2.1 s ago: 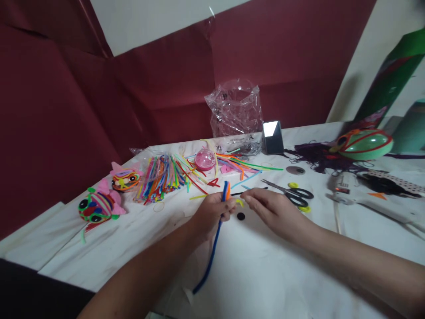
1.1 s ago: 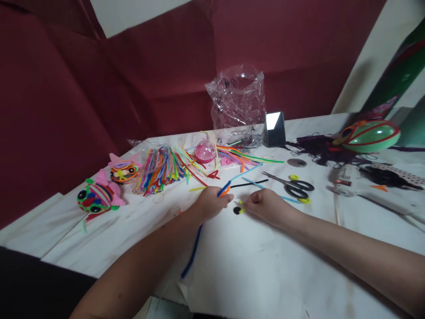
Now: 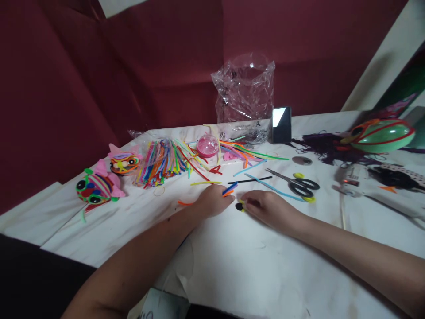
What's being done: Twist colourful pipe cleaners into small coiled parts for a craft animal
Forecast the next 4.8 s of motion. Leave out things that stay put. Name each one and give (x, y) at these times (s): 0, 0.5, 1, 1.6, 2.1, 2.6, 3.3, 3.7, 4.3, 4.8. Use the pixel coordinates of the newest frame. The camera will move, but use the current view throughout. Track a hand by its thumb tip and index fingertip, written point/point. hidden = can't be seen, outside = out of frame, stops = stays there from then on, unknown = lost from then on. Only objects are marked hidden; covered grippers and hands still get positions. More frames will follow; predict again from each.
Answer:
dark blue pipe cleaner: (228, 190) (228, 190) (228, 189) (201, 209) (201, 213) (203, 216) (207, 223) (207, 223) (208, 225) (238, 197)
orange pipe cleaner: (207, 198) (207, 199) (206, 198) (218, 176) (228, 185) (232, 189) (239, 190) (241, 188) (244, 191) hidden
small yellow pipe cleaner coil: (242, 206) (242, 208) (243, 208) (242, 207) (242, 207) (244, 208) (242, 204) (247, 196) stops
left hand: (232, 197)/(227, 203) (232, 197)/(227, 203) (233, 197)/(226, 203) (223, 182)/(222, 181) (230, 187)/(228, 191) (233, 193)/(231, 195) (243, 195)/(233, 203) (241, 196)/(234, 206) (245, 202)/(241, 211) (246, 199)/(243, 207)
right hand: (248, 205)/(238, 201) (246, 208)/(240, 207) (247, 210)/(240, 206) (252, 192)/(249, 192) (252, 193)/(247, 196) (251, 207)/(249, 208) (249, 203)/(249, 209) (246, 188)/(249, 191) (249, 185)/(242, 184) (247, 186)/(246, 194)

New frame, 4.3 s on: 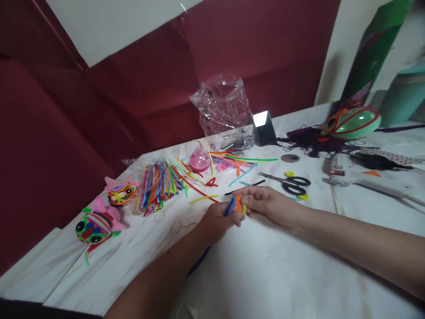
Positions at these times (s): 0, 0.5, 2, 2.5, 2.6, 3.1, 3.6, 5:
dark blue pipe cleaner: (210, 246) (235, 211) (218, 247) (218, 247) (218, 247) (219, 247) (218, 252) (217, 252)
orange pipe cleaner: (238, 205) hidden (238, 205) (239, 203) (239, 203) (240, 206) (222, 252) (221, 248)
small yellow pipe cleaner coil: (244, 210) (243, 209) (241, 202) (241, 200) (241, 201) (242, 205) hidden hidden
left hand: (241, 215)/(239, 225) (242, 213)/(242, 221) (242, 208)/(245, 218) (241, 210)/(244, 218) (241, 210)/(244, 219) (242, 209)/(244, 218) (245, 217)/(249, 223) (244, 217)/(243, 229)
right hand: (239, 200)/(235, 198) (239, 200)/(241, 207) (241, 202)/(240, 199) (239, 203)/(239, 204) (239, 203)/(243, 209) (240, 199)/(244, 208) (239, 205)/(244, 215) (237, 208)/(238, 217)

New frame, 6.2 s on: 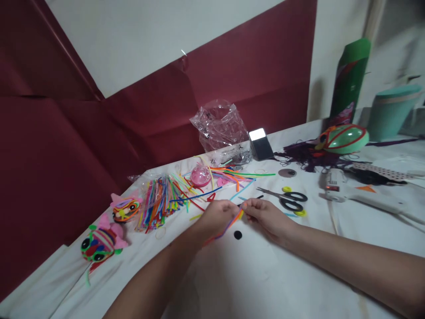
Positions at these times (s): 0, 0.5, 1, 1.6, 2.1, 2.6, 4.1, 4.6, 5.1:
orange pipe cleaner: (219, 234) (216, 224) (237, 208) (234, 219) (199, 231) (197, 229) (199, 230) stops
lavender pipe cleaner: (224, 230) (221, 191) hidden hidden hidden hidden hidden hidden hidden
small bunch of mixed pipe cleaners: (230, 175) (230, 175) (230, 175) (230, 175) (230, 175) (230, 175) (224, 173) (225, 172) (219, 174)
long green pipe cleaner: (254, 174) (254, 174) (254, 174) (254, 174) (254, 174) (244, 175) (253, 176) stops
left hand: (234, 206)/(237, 211) (224, 201)/(226, 206) (238, 209)/(241, 215) (234, 223)/(236, 235) (221, 213)/(224, 221) (221, 210)/(222, 214) (223, 212)/(223, 219) stops
right hand: (239, 207)/(243, 212) (239, 206)/(243, 213) (239, 204)/(243, 211) (239, 218)/(229, 215) (254, 173)/(255, 175) (248, 172)/(250, 175) (226, 178)/(225, 180) (201, 174)/(200, 171) (221, 179)/(221, 175)

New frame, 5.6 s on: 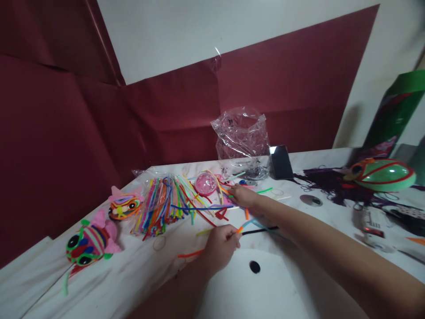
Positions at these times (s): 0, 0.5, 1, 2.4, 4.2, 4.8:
pink and clear plastic ball: (206, 183) (206, 183) (206, 183) (216, 171) (206, 192) (206, 192)
small bunch of mixed pipe cleaners: (234, 194) (240, 195) (240, 195) (240, 195) (225, 186) (232, 187)
long green pipe cleaner: (259, 191) (247, 171) (265, 195) stops
left hand: (239, 234)/(240, 243) (239, 233)/(239, 245) (240, 233)/(240, 242) (242, 242)/(245, 249) stops
right hand: (231, 200)/(230, 198) (243, 174)/(244, 172) (246, 168)/(243, 170) (222, 165)/(220, 164) (206, 186)/(206, 183) (224, 193)/(231, 191)

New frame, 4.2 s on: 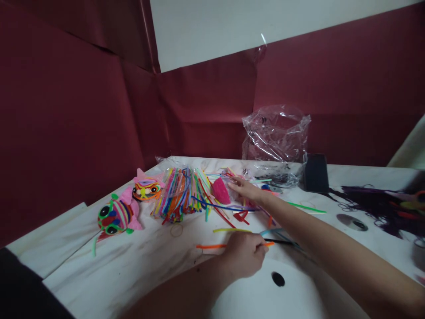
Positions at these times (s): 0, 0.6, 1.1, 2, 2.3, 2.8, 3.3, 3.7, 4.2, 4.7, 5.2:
dark blue pipe cleaner: (226, 207) (226, 207) (226, 207) (226, 207) (226, 207) (226, 207) (224, 205) (227, 185) (257, 182) (259, 184) (261, 186)
pink and clear plastic ball: (224, 191) (224, 191) (224, 191) (224, 191) (224, 191) (224, 191) (224, 191) (224, 191) (224, 191) (236, 182) (252, 157)
small bunch of mixed pipe cleaners: (249, 186) (254, 188) (255, 171) (265, 191) stops
right hand: (229, 182)/(228, 180) (245, 193)/(252, 192) (255, 176)/(258, 178) (246, 207)/(244, 211) (241, 208)/(242, 211) (261, 204)/(261, 208) (244, 206)/(241, 207) (237, 190)/(235, 192) (250, 184)/(250, 175) (233, 184)/(236, 169) (259, 151)/(253, 154)

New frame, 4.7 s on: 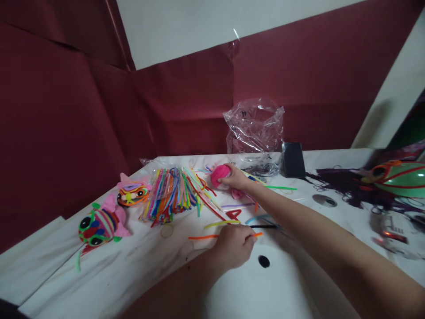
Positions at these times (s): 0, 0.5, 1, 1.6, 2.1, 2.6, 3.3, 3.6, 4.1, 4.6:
pink and clear plastic ball: (221, 177) (233, 152) (209, 180) (208, 175) stops
small bunch of mixed pipe cleaners: (249, 182) (249, 182) (249, 182) (240, 163) (240, 170) (245, 179) (243, 177) (246, 178) (241, 178) (239, 177)
right hand: (219, 179)/(222, 165) (240, 145)/(235, 148) (218, 178)/(221, 168) (244, 169)/(246, 171) (240, 171)/(242, 178) (244, 172)/(244, 171) (245, 182)/(246, 181) (246, 177)/(247, 179) (241, 183)/(241, 182) (230, 185)/(231, 182)

